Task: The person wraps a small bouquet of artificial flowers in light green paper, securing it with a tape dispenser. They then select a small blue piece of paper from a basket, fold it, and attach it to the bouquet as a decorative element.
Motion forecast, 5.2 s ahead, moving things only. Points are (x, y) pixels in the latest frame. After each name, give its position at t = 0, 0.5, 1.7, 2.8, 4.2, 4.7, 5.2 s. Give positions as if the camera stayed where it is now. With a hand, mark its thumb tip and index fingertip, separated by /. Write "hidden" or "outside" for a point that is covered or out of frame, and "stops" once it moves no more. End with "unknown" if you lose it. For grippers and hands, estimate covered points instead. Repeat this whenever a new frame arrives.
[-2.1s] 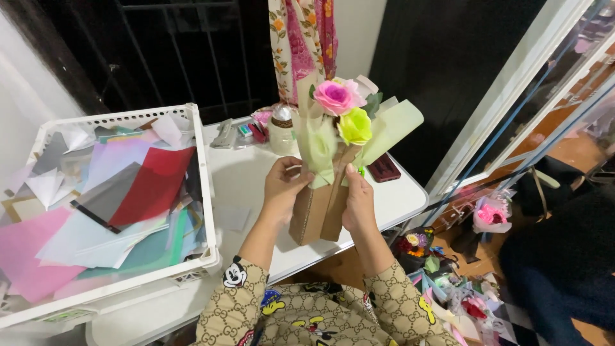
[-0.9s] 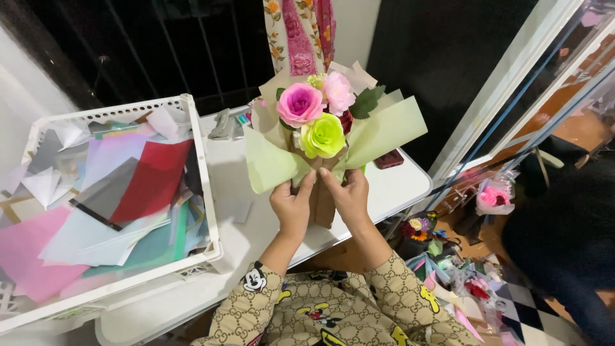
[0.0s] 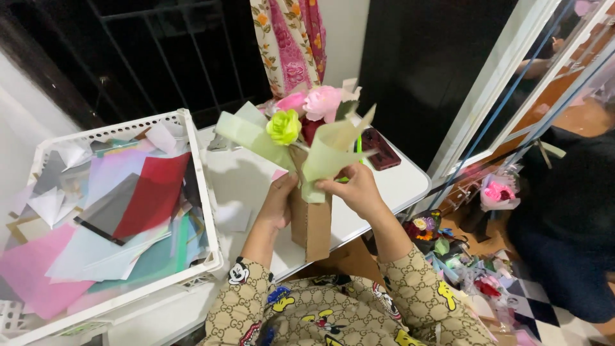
wrapped artificial flower bouquet: (309, 163) (299, 168) (286, 172) (313, 137) (308, 136) (311, 133) (305, 136)
left hand: (301, 169)/(306, 175) (303, 171)/(314, 172) (297, 167)/(304, 167) (302, 162)/(295, 154) (291, 186)/(259, 173) (300, 157)/(287, 144) (259, 135)/(240, 132)
right hand: (316, 185)/(324, 165) (322, 178)/(319, 180) (304, 181)/(322, 174) (316, 165)/(326, 141) (313, 193)/(338, 162) (317, 154)/(331, 129) (320, 159)/(331, 140)

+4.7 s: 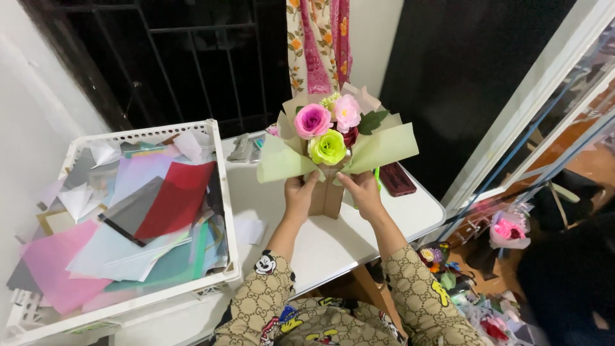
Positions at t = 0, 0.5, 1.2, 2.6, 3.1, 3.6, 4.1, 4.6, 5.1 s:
red translucent sheet: (177, 199) (177, 199) (177, 199) (177, 199) (177, 199) (177, 199) (145, 189) (59, 147) (143, 196)
left hand: (318, 175)/(306, 162) (285, 150)/(267, 146) (270, 131)/(265, 108) (315, 212)/(304, 201) (242, 248)/(243, 254) (147, 190)/(120, 182) (139, 195)/(132, 191) (71, 161)/outside (136, 178)/(127, 178)
right hand: (336, 174)/(350, 151) (337, 179)/(348, 162) (333, 175)/(343, 156) (342, 192)/(365, 169) (351, 200)/(366, 182) (358, 196)/(367, 185) stops

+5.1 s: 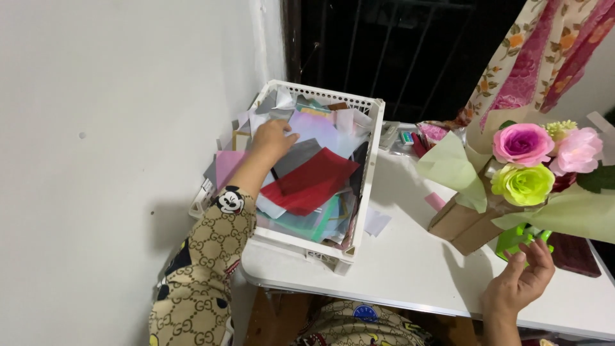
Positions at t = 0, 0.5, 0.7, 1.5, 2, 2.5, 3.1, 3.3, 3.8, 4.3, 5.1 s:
lilac gradient translucent sheet: (315, 132) (317, 115) (307, 95) (323, 100) (293, 85) (306, 83) (308, 86) (308, 89) (306, 92) (310, 96) (317, 91)
left hand: (297, 134)/(290, 131) (285, 108)/(288, 110) (275, 96)/(277, 94) (291, 96)/(290, 92) (259, 88)/(251, 72) (271, 89)/(265, 73) (271, 89)/(270, 79) (275, 88)/(275, 83) (279, 89)/(281, 85) stops
right hand: (524, 254)/(533, 248) (527, 253)/(535, 245) (521, 251)/(529, 243) (503, 247)/(508, 238) (500, 244)/(502, 237) (502, 246)/(510, 237) (498, 246)/(504, 237) (498, 247)/(503, 238) (499, 247)/(502, 238) stops

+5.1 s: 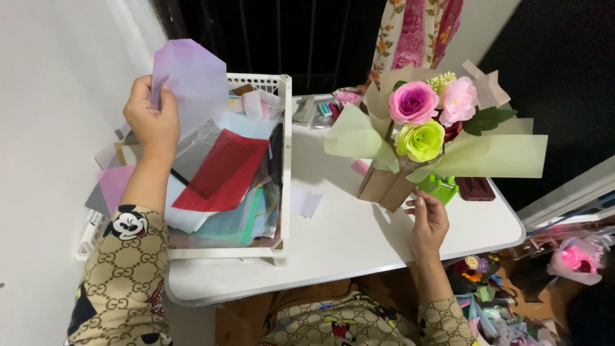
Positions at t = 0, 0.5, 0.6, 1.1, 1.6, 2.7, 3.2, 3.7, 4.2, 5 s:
lilac gradient translucent sheet: (191, 86) (191, 88) (191, 88) (180, 85) (189, 84) (142, 73) (168, 75) (123, 64) (130, 23) (229, 156)
left hand: (163, 87)/(165, 82) (161, 88)/(165, 84) (161, 89)/(165, 83) (150, 97)/(146, 75) (158, 94)/(156, 79) (99, 91)/(63, 81) (139, 88)/(102, 68) (106, 88)/(41, 81) (96, 42)/(10, 1) (211, 158)/(212, 119)
right hand: (421, 199)/(420, 193) (418, 201)/(416, 197) (417, 201)/(416, 197) (416, 201)/(417, 194) (415, 199)/(427, 194) (416, 200)/(433, 184) (415, 202)/(430, 188) (420, 198)/(436, 185) (430, 203)/(442, 192) (434, 204)/(444, 194)

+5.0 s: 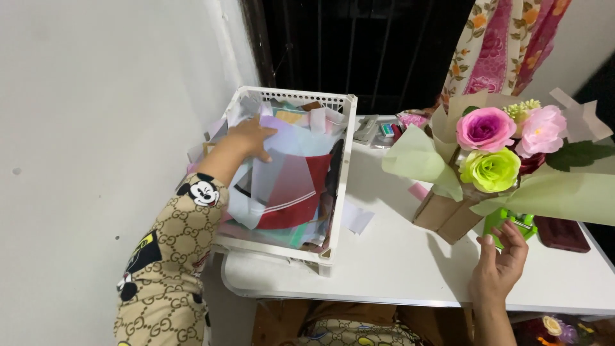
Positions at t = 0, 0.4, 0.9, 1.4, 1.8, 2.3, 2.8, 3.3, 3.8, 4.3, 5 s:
red translucent sheet: (296, 192) (296, 192) (296, 192) (296, 192) (276, 201) (247, 176) (231, 173) (206, 169) (214, 174) (233, 169) (236, 217)
lilac gradient translucent sheet: (286, 163) (296, 164) (296, 164) (264, 147) (242, 144) (222, 125) (203, 116) (191, 105) (218, 122) (243, 137) (248, 137)
small blue paper with gold edge: hidden hidden hidden hidden hidden (260, 150) (260, 150) (260, 150) (278, 169) (328, 175) (447, 234)
white iridescent sheet: hidden hidden hidden hidden hidden (260, 127) (237, 142) (223, 157) (241, 161) (268, 189) (268, 189)
left hand: (271, 163)/(277, 129) (310, 115)/(310, 103) (310, 100)/(308, 93) (320, 163)/(303, 135) (309, 155)/(284, 137) (260, 121)/(268, 114) (251, 111)/(252, 105) (226, 110)/(228, 99) (239, 122)/(241, 115) (250, 100)/(249, 109) (421, 315)/(416, 275)
right hand: (491, 238)/(505, 228) (492, 238)/(503, 229) (492, 240)/(502, 229) (491, 241)/(502, 232) (490, 240)/(496, 232) (502, 251)/(506, 245) (299, 205)/(293, 189) (274, 178)/(287, 168) (295, 163)/(291, 159) (341, 182)/(340, 174) (459, 259)/(464, 257)

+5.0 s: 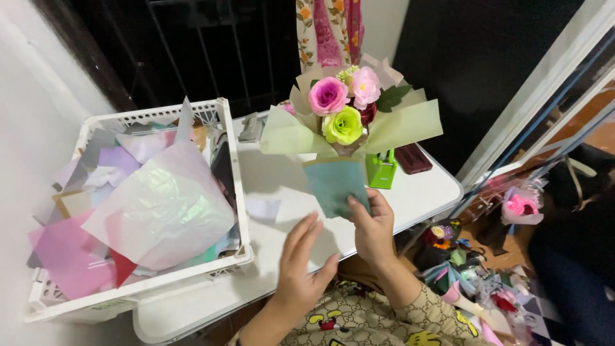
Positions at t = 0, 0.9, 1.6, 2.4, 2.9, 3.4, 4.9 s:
small blue paper with gold edge: (337, 185) (343, 208) (332, 188) (339, 183) (331, 179) (330, 177) (345, 154)
left hand: (336, 253)/(320, 222) (342, 214)/(310, 189) (340, 205)/(336, 194) (341, 202)/(335, 199) (347, 196)/(344, 195) (343, 194)/(339, 194) (349, 174)/(327, 160)
right hand: (352, 200)/(355, 197) (361, 210)/(367, 196) (350, 221)/(346, 200) (349, 203)/(353, 197) (349, 194)/(349, 191) (346, 194)/(347, 190) (359, 172)/(361, 167)

